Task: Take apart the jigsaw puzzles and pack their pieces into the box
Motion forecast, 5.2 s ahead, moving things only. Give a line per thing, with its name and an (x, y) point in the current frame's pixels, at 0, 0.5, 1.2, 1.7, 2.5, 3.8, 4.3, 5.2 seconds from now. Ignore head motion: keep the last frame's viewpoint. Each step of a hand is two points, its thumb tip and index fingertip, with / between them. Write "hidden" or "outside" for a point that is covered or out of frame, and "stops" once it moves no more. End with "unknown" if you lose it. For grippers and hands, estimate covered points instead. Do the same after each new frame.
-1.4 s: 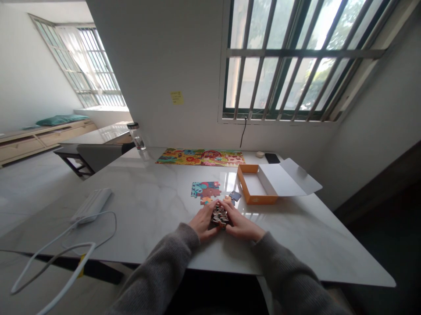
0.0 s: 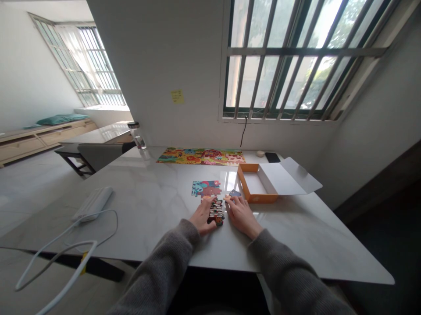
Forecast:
dark blue and orange puzzle piece: hidden hidden (231, 206) (228, 203) (222, 215) hidden hidden hidden
dark blue puzzle piece: (235, 193) (235, 193) (235, 193) (235, 193) (235, 193) (237, 212) (221, 213) hidden
right hand: (232, 209)/(224, 199) (227, 204)/(222, 196) (227, 211)/(226, 208) (234, 201)/(231, 197) (223, 218)/(223, 217) (235, 207)/(236, 206) (227, 212)/(230, 214) (222, 226)/(219, 200)

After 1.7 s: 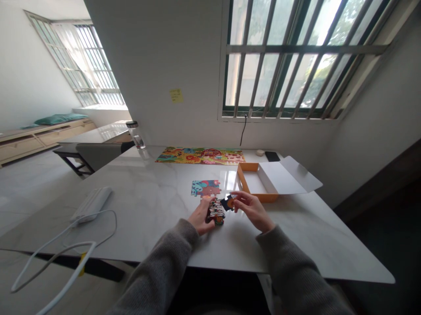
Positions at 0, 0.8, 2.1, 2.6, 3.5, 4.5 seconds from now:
dark blue and orange puzzle piece: (228, 203) (222, 215) hidden hidden hidden hidden
dark blue puzzle piece: (235, 194) (235, 194) (237, 212) (221, 213) hidden hidden
right hand: (234, 201)/(231, 197) (223, 217)/(223, 217) (235, 207)/(236, 205) (227, 212)/(230, 214) (222, 226)/(219, 200) (220, 223)/(214, 196)

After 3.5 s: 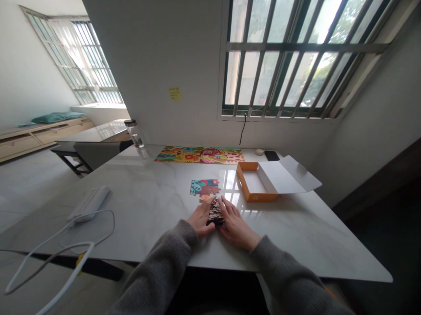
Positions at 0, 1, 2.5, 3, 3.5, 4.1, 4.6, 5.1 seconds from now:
stack of puzzle pieces: (215, 213) (218, 211) (222, 210) (221, 213) (218, 215) (222, 208) (227, 204) (228, 211)
small teal and red puzzle section: (205, 187) (205, 187) (200, 194) (202, 192) (204, 196) (203, 197) (208, 200) (210, 205)
left hand: (212, 224)/(216, 197) (213, 223)/(217, 196) (193, 192)/(189, 194) (196, 191)/(192, 194) (203, 192)/(197, 194) (201, 190)/(198, 192) (207, 198)/(203, 199) (211, 206)/(206, 206)
right hand: (221, 225)/(218, 199) (219, 223)/(213, 195) (225, 220)/(218, 196) (224, 223)/(215, 198) (221, 225)/(211, 203) (223, 217)/(218, 195) (226, 211)/(226, 190) (230, 221)/(225, 197)

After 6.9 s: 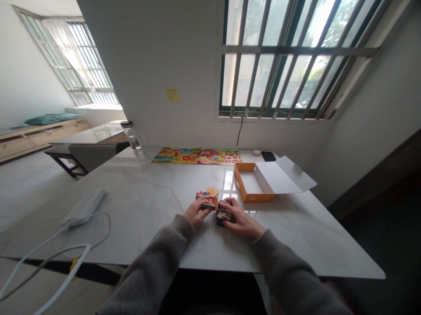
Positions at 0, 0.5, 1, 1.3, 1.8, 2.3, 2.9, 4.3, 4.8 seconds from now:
small teal and red puzzle section: (209, 205) (206, 204) (198, 199) (207, 204) (208, 213) hidden hidden hidden hidden
blue and red puzzle piece: hidden hidden hidden hidden (201, 196) (201, 196) (201, 196) (215, 224) hidden
left hand: (213, 208)/(214, 208) (211, 206)/(211, 204) (201, 197)/(201, 198) (212, 204)/(210, 204) (209, 212)/(217, 206) (215, 225)/(221, 206) (221, 228)/(222, 203) (218, 229)/(215, 227) (223, 226)/(218, 198)

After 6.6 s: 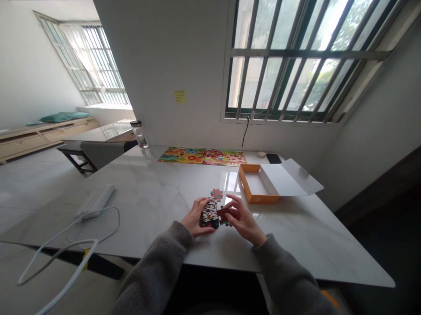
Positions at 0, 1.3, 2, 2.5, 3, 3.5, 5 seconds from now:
stack of puzzle pieces: (210, 214) (210, 217) (210, 215) (209, 216) (209, 215) (209, 214) (224, 208)
teal and orange puzzle piece: hidden (215, 196) (215, 196) (218, 199) (225, 203) (219, 212) hidden
left hand: (213, 231)/(211, 199) (212, 229)/(214, 201) (212, 229)/(213, 201) (211, 232)/(212, 201) (211, 229)/(210, 200) (213, 233)/(208, 197) (198, 206)/(202, 197)
right hand: (225, 215)/(226, 198) (223, 189)/(224, 189) (224, 203)/(221, 199) (219, 201)/(221, 197) (226, 206)/(231, 201) (225, 211)/(225, 208) (224, 220)/(222, 196)

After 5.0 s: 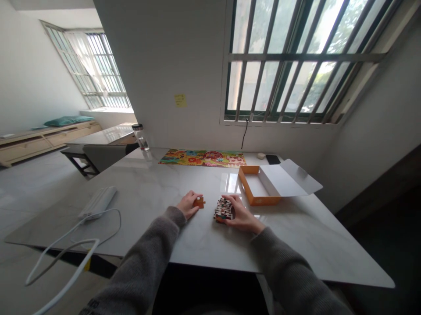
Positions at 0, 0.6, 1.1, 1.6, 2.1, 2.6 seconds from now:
orange puzzle piece: (199, 202) (215, 214) hidden hidden hidden hidden
left hand: (198, 208)/(202, 199) (221, 221)/(215, 211) (214, 218)/(210, 218) (219, 226)/(214, 197) (228, 228)/(223, 193) (224, 227)/(220, 194)
right hand: (224, 221)/(222, 197) (223, 220)/(220, 198) (222, 222)/(218, 204) (228, 226)/(218, 209) (222, 200)/(222, 194) (219, 221)/(219, 194)

